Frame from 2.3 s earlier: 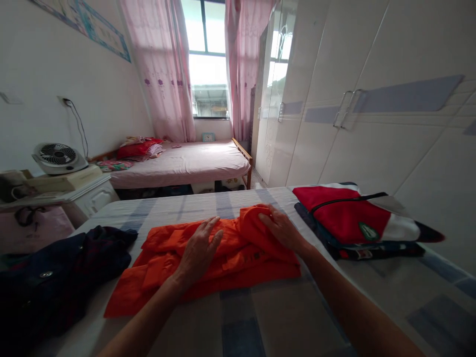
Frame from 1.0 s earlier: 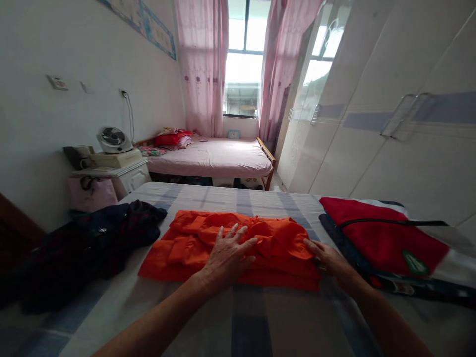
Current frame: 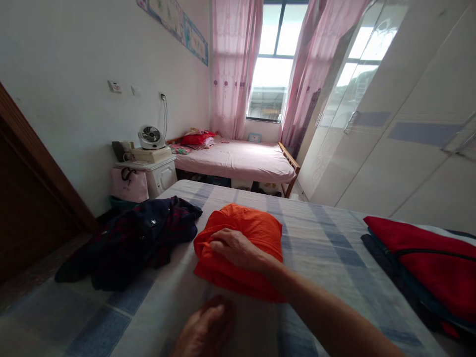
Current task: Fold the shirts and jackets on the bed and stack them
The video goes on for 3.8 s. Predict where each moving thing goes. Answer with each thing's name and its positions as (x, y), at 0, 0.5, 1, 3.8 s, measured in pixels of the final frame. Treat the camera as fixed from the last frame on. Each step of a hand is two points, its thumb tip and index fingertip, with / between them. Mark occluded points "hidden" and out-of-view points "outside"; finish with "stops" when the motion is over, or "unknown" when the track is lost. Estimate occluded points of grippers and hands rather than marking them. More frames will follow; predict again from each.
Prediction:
orange shirt: (242, 253) (245, 252) (257, 258) outside
left hand: (220, 304)/(222, 298) (230, 244)/(232, 242) (230, 219)/(229, 222) (234, 246)/(235, 237)
right hand: (212, 237)/(210, 240) (278, 230)/(280, 240) (295, 227)/(292, 230) outside

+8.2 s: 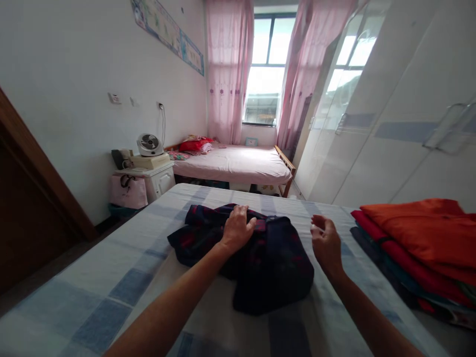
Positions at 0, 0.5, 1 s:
left hand: (259, 214)/(255, 205) (254, 223)/(249, 215) (249, 223)/(246, 218)
right hand: (306, 224)/(304, 217) (234, 267)/(230, 246) (260, 255)/(253, 244)

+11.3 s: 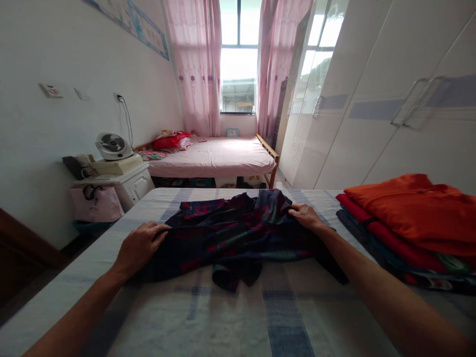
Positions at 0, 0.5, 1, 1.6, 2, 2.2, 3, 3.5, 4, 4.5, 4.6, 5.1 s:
dark navy shirt with red and green pattern: (234, 238) (237, 258) (240, 282) (244, 281) (241, 281) (237, 284) (248, 265) (246, 250) (246, 261) (243, 271) stops

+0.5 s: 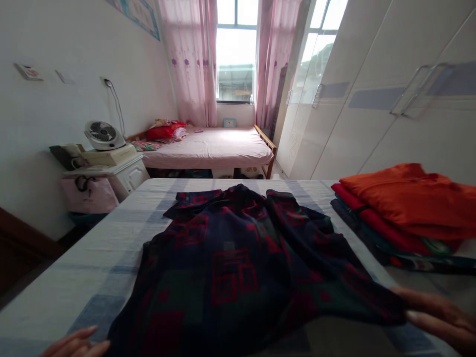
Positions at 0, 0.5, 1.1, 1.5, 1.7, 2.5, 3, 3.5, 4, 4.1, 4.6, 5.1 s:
dark navy shirt with red and green pattern: (234, 245) (237, 267) (240, 265) (237, 265) (234, 268) (244, 250) (242, 236) (242, 247) (240, 256) (240, 257) (239, 255) (240, 251)

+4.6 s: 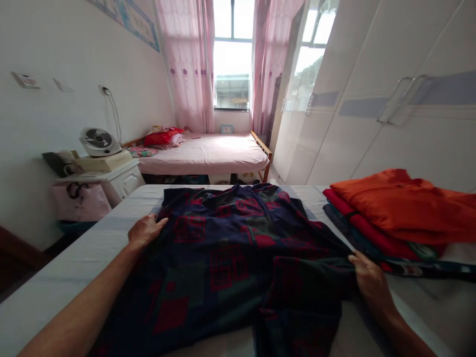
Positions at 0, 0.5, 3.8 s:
dark navy shirt with red and green pattern: (231, 263) (231, 259) (229, 220)
left hand: (166, 217)/(160, 220) (160, 219)/(150, 226) (119, 217)/(126, 213)
right hand: (350, 253)/(347, 250) (331, 228)/(330, 231) (349, 199)/(339, 196)

